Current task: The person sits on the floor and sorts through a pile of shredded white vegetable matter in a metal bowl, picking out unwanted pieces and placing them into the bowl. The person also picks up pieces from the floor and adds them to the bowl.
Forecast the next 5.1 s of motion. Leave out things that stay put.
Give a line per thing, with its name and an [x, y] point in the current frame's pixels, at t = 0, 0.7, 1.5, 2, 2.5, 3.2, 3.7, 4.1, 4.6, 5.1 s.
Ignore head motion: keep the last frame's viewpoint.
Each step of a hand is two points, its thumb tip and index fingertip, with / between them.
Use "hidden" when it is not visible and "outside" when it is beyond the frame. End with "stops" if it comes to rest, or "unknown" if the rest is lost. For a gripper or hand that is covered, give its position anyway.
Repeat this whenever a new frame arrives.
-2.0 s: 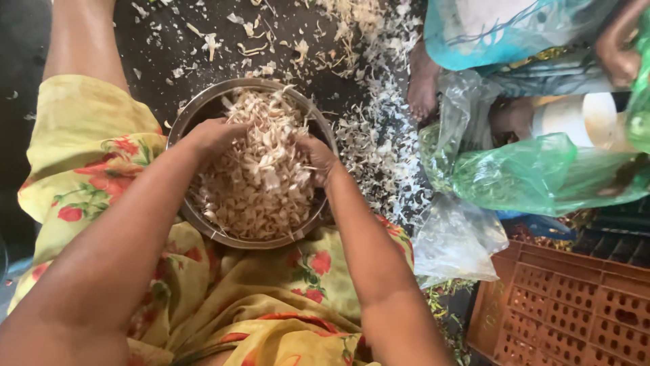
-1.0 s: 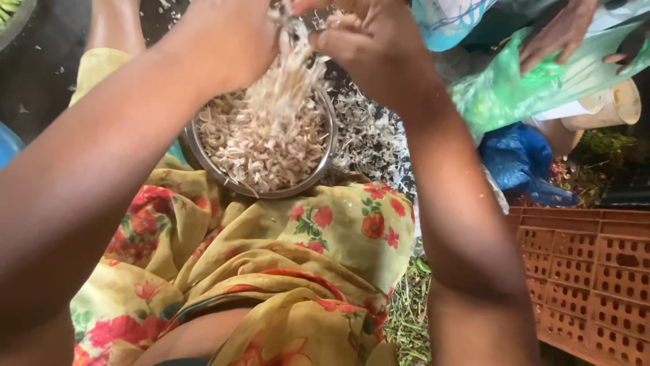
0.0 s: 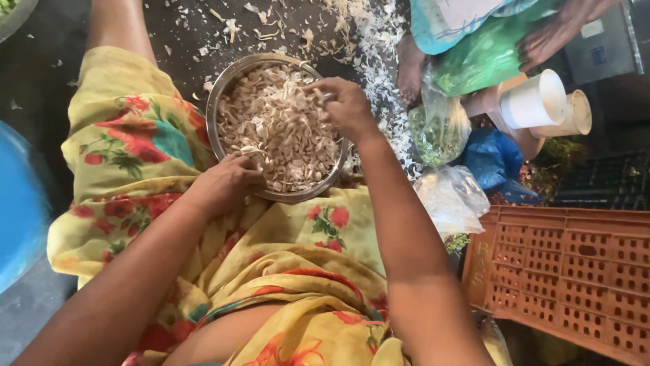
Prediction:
heap of garlic cloves and skins: [279, 127] [279, 127] [279, 127] [279, 127] [279, 127] [279, 127] [291, 124] [284, 129] [284, 129] [262, 148]
left hand: [255, 193]/[262, 189] [239, 131]/[241, 120] [272, 109]/[276, 113] [235, 99]/[242, 91] [273, 154]/[286, 130] [273, 127]/[263, 136] [264, 125]/[256, 109] [251, 116]/[250, 105] [252, 111]/[235, 95] [244, 107]/[233, 133]
right hand: [322, 101]/[306, 89] [332, 130]/[317, 123] [283, 112]/[275, 115] [369, 116]/[376, 90] [291, 147]/[286, 144] [326, 133]/[316, 132] [293, 138]/[290, 129] [330, 138]/[307, 120] [348, 133]/[368, 114] [306, 133]/[294, 141]

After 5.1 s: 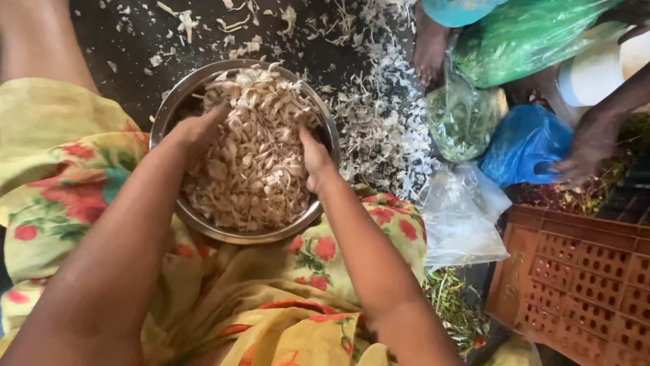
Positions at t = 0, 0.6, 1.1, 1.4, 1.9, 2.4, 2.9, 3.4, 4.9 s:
round steel bowl: [245, 151] [242, 156] [271, 141] [278, 147] [273, 177] [258, 167] [269, 180] [257, 167] [285, 151]
heap of garlic cloves and skins: [251, 150] [250, 153] [268, 135] [274, 142] [269, 162] [259, 155] [270, 169] [257, 158] [280, 138]
left hand: [223, 106]/[219, 135] [207, 136]/[215, 121] [152, 126]/[157, 150] [177, 110]/[190, 122] [169, 144]/[179, 157] [157, 138]/[173, 146] [166, 155]/[183, 172] [139, 145]/[162, 153] [175, 131]/[190, 151]
right hand: [301, 127]/[290, 135] [330, 160]/[330, 139] [377, 149]/[364, 159] [368, 128]/[355, 127] [362, 148]/[353, 144] [358, 153]/[348, 152] [366, 155]/[354, 149] [364, 161]/[345, 157] [372, 151]/[360, 144]

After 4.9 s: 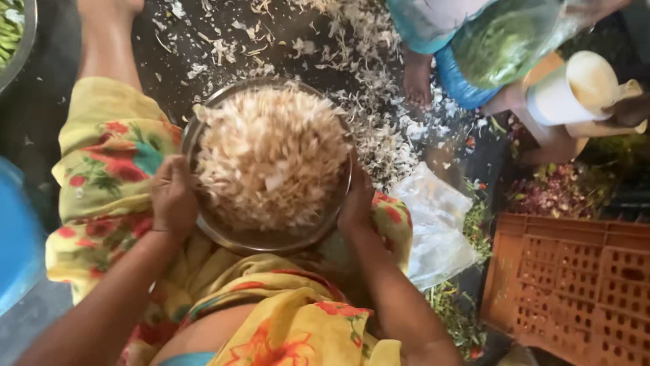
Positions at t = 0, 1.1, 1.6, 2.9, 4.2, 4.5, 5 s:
round steel bowl: [269, 166] [244, 165] [222, 172] stops
heap of garlic cloves and skins: [270, 158] [247, 164] [249, 181] [202, 180] stops
left hand: [177, 155]/[191, 171] [207, 164]/[194, 139] [249, 125]/[238, 134] [229, 152]/[216, 144] [258, 172]/[263, 167] [240, 152]/[248, 161] [255, 172]/[256, 166]
right hand: [357, 166]/[347, 161] [311, 167]/[324, 148] [270, 132]/[283, 130] [300, 182]/[307, 162] [268, 171]/[260, 180] [257, 180]/[260, 181] [268, 166]/[265, 167]

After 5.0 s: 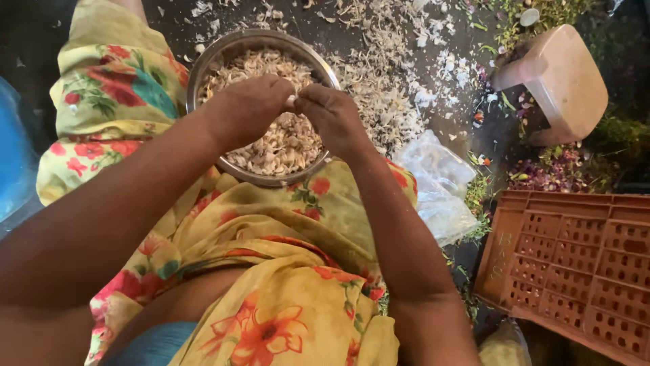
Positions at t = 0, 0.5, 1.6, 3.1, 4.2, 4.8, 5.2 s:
heap of garlic cloves and skins: [264, 112] [264, 112] [264, 112] [257, 97] [261, 108] [273, 99] [273, 99]
left hand: [283, 105]/[285, 99] [256, 90]/[262, 79] [238, 86]/[238, 90] [268, 79]/[273, 82] [235, 73]/[238, 91] [220, 94]/[223, 85] [206, 74]/[213, 75]
right hand: [298, 102]/[293, 104] [346, 106]/[344, 106] [273, 134]/[275, 134] [280, 92]/[283, 67] [308, 99]/[291, 106] [297, 181]/[294, 180] [373, 76]/[373, 75]

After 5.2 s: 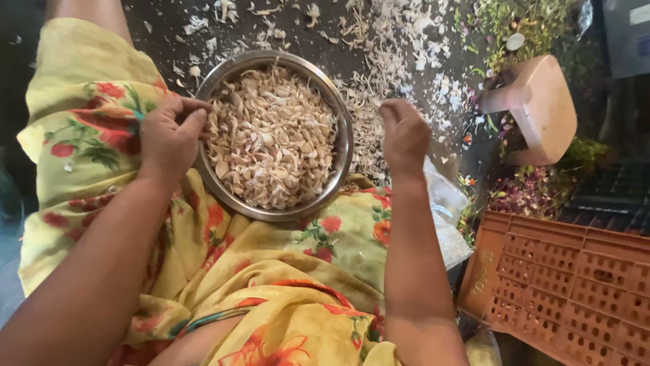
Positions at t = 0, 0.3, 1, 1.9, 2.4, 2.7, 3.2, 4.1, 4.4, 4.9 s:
left hand: [202, 110]/[209, 110] [211, 111]/[217, 109] [208, 107]/[215, 106] [216, 109]/[221, 106] [218, 113]/[222, 110] [242, 121]/[243, 114] [288, 166]/[281, 162] [288, 185]/[299, 168] [278, 162]/[284, 152] [292, 153]/[296, 132]
right hand: [380, 111]/[381, 108] [314, 94]/[319, 92] [387, 99]/[382, 98] [305, 130]/[301, 125] [341, 125]/[335, 121] [305, 176]/[309, 160] [300, 157]/[304, 158] [319, 160]/[321, 155] [313, 170]/[307, 148] [294, 153]/[294, 141]

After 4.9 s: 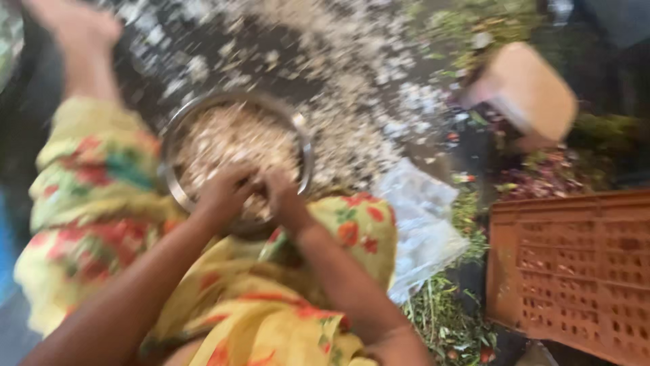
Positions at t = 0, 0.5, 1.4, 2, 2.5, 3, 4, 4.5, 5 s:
heap of garlic cloves and skins: [238, 155] [238, 155] [238, 155] [238, 155] [238, 155] [238, 155] [238, 155] [238, 155] [239, 170]
left hand: [258, 183]/[258, 166] [240, 182]/[232, 175] [235, 163]/[241, 170] [250, 170]/[247, 168] [254, 182]/[252, 184] [255, 176]/[249, 180] [249, 168]/[245, 171] [246, 169]/[249, 177] [214, 148]/[199, 159]
right hand: [263, 185]/[260, 174] [239, 190]/[249, 181] [236, 203]/[229, 199] [244, 184]/[253, 176] [240, 188]/[250, 183] [244, 186]/[246, 183] [238, 188]/[251, 170] [235, 182]/[252, 184] [297, 152]/[299, 151]

